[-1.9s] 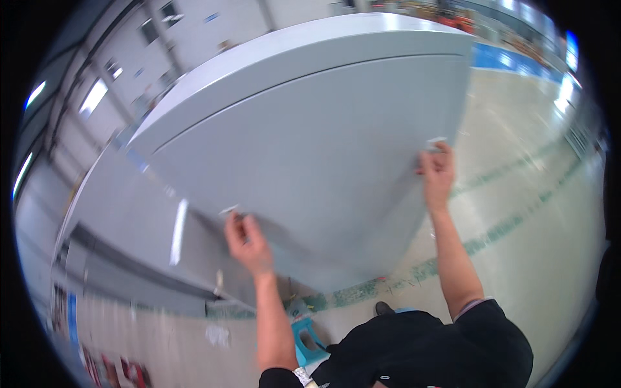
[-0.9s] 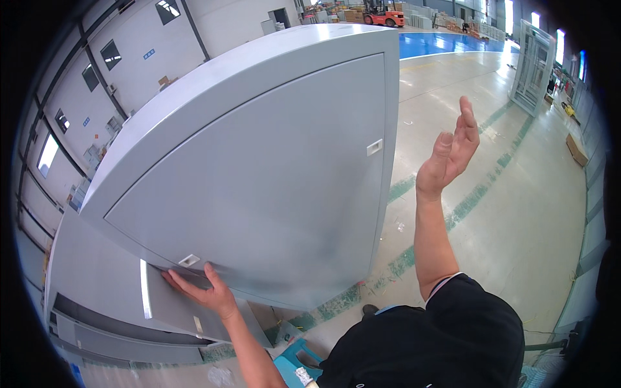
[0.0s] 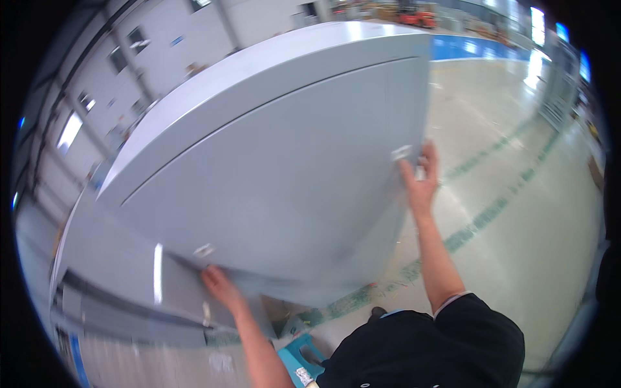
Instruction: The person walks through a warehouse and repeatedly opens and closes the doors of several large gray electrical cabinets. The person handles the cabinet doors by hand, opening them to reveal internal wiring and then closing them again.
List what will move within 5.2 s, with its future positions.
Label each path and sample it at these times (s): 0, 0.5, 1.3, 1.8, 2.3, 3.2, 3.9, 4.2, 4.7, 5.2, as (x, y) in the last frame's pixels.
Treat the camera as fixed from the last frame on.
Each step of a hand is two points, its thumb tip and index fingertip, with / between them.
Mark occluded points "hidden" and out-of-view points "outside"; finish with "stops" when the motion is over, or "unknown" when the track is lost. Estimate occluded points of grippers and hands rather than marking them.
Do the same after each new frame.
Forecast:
gray cabinet door panel: (296, 182) (91, 311) stops
gray cabinet door panel: (194, 294) (194, 294) (188, 339) (149, 321) (141, 327) (145, 349) (102, 329) (105, 317) (111, 302) (114, 297)
left hand: (213, 265)/(210, 262) (283, 331)/(269, 327) outside (141, 355)/(137, 350) (125, 351)/(128, 346) (146, 384)/(151, 374) (87, 341)/(89, 333) (89, 330)/(93, 321) (98, 317)/(105, 313) (101, 312)/(110, 316)
right hand: (404, 164)/(428, 143) (310, 291)/(298, 273) (136, 292)/(132, 284) (112, 365)/(99, 353) (170, 299)/(176, 285) (161, 356)/(174, 349) (125, 326)/(136, 309) (133, 322)/(145, 305) (137, 319)/(150, 302) (140, 316)/(153, 300)

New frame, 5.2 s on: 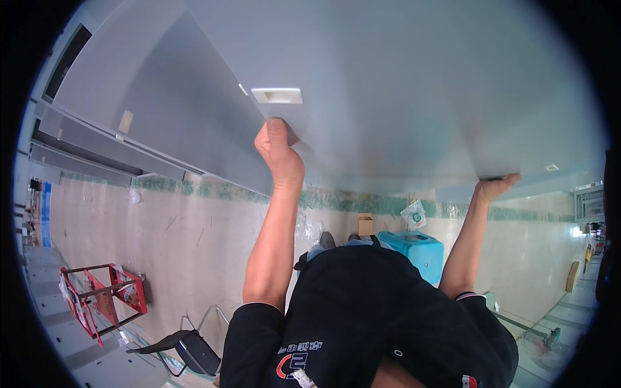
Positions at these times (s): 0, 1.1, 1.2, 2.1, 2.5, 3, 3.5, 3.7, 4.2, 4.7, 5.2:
gray cabinet door panel: (398, 92) (435, 70) (436, 64) (436, 53) (477, 56) (438, 47) (428, 42) (448, 44) (447, 48) (434, 67) (434, 67)
left hand: (268, 118)/(283, 137) (308, 81)/(287, 70) (311, 78)/(287, 62) (329, 65)/(303, 43) (372, 45)/outside (362, 56)/(358, 16) (291, 46)/(248, 30) (275, 41)/(255, 30) (256, 46)/(244, 38) (257, 131)/(226, 121) (159, 146)/(156, 140)
right hand: (522, 178)/(512, 156) (502, 133)/(514, 135) (504, 126)/(519, 128) (516, 116)/(527, 116) (555, 118)/(572, 128) (551, 114)/(565, 117) (512, 110)/(542, 118) (518, 107)/(542, 109) (511, 107)/(528, 105) (513, 152)/(519, 132) (266, 165)/(264, 153)

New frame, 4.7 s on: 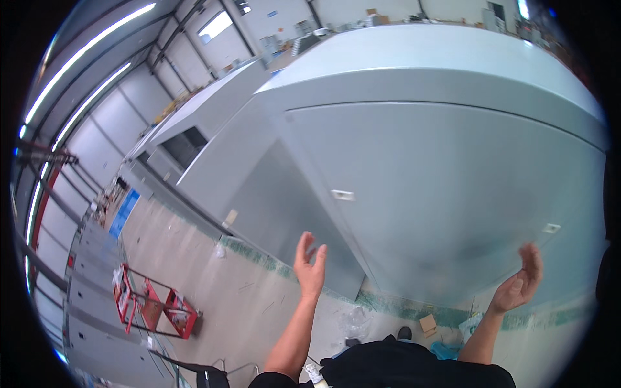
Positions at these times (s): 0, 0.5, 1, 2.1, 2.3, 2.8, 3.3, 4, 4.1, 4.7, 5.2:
gray cabinet door panel: (272, 204) (247, 207) (214, 229) (188, 203) (198, 195) (206, 187) (210, 187) (207, 179) (208, 179) (206, 166) (203, 167)
left hand: (319, 244)/(301, 232) (253, 231)/(252, 225) (228, 302)/(229, 298) (155, 211)/(163, 205) (159, 201)/(171, 196) (172, 190)/(182, 192) (177, 190)/(187, 190) (180, 191)/(190, 185) (180, 191)/(190, 185) (193, 181)/(192, 180) (195, 180)/(187, 172)
right hand: (522, 275)/(536, 251) (320, 269)/(321, 260) (282, 180)/(292, 169) (270, 199)/(278, 196) (257, 202)/(272, 194) (245, 209)/(268, 199) (255, 204)/(270, 193) (262, 195)/(279, 184) (263, 195)/(280, 185) (254, 185)/(257, 187) (242, 178)/(246, 169)

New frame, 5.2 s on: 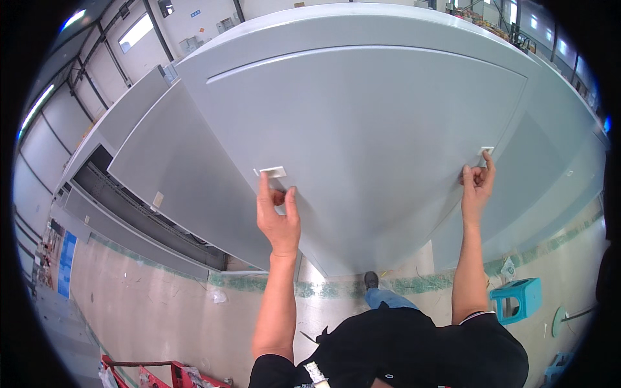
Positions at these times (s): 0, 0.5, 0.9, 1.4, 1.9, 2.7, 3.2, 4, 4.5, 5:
gray cabinet door panel: (374, 150) (370, 152) (375, 144) (374, 143) (380, 142) (380, 137) (378, 138) (379, 152) (395, 149) (395, 149)
left hand: (289, 190)/(264, 174) (302, 178)/(282, 168) (294, 178)/(276, 167) (303, 180)/(278, 156) (299, 148)/(265, 123) (247, 146)/(214, 140) (257, 171)/(246, 161) (278, 178)/(251, 167) (270, 242)/(249, 235) (197, 210)/(194, 207)
right hand: (468, 167)/(484, 152) (471, 160)/(482, 148) (461, 164)/(476, 151) (460, 163)/(483, 152) (502, 163)/(514, 158) (496, 131)/(506, 123) (483, 148)/(501, 138) (501, 130)/(519, 125) (420, 247)/(423, 246) (287, 251)/(288, 244)

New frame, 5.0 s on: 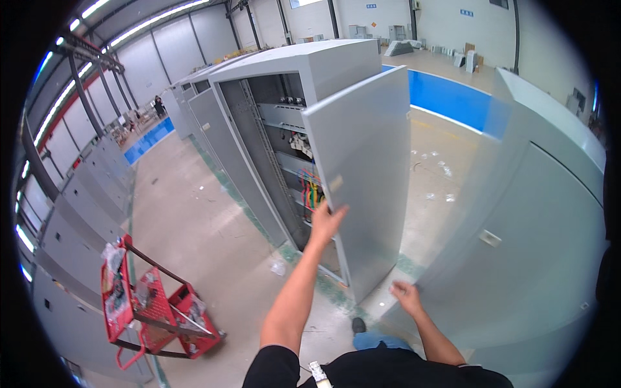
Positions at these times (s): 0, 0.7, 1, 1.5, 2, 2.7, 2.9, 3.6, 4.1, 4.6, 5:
gray cabinet door panel: (369, 179) (313, 203) (262, 208) (246, 169) (260, 163) (249, 145) (247, 143) (256, 141) (271, 120) (269, 111) (264, 103)
left hand: (344, 207)/(341, 202) (266, 291)/(269, 288) (228, 286)/(237, 276) (197, 187)/(207, 188) (213, 154)/(229, 157) (215, 154)/(231, 152) (215, 156)/(231, 154) (221, 159)/(234, 157) (244, 142)/(243, 143) (251, 131)/(244, 119) (243, 128)/(239, 119)
right hand: (392, 289)/(394, 282) (393, 175)/(394, 183) (351, 208)/(362, 213) (376, 223)/(385, 212) (364, 247)/(388, 235) (340, 226)/(363, 217) (339, 224)/(361, 215) (343, 219)/(358, 213) (335, 182)/(338, 191) (329, 152)/(345, 146) (316, 143)/(336, 137)

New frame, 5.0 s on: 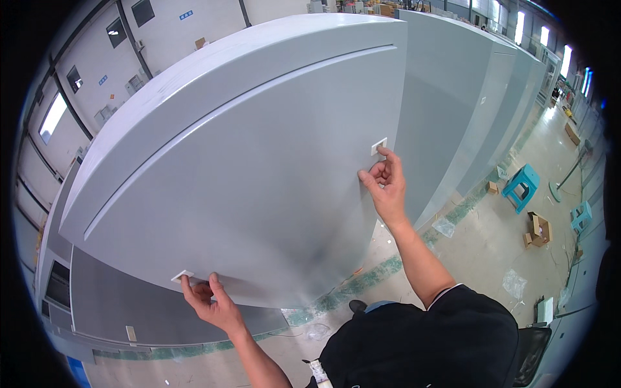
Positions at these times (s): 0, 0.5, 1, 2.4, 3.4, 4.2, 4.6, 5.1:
gray cabinet door panel: (272, 189) (252, 203) (242, 218) (274, 189) (262, 204) (259, 223) stops
gray cabinet door panel: (150, 310) (150, 310) (150, 310) (150, 310) (150, 310) (150, 310) (145, 295) (146, 307)
left hand: (211, 278)/(186, 276) (209, 275)/(184, 273) (229, 243)/(208, 221) (238, 260)/(232, 244) (198, 285)/(193, 280) (201, 296)/(181, 293) (161, 333)/(156, 331) (191, 357)/(190, 357)
right hand: (363, 173)/(381, 147) (364, 170)/(377, 148) (361, 172)/(383, 146) (388, 134)/(399, 117) (383, 134)/(387, 125) (384, 160)/(392, 142) (368, 201)/(383, 187) (268, 332)/(265, 318)

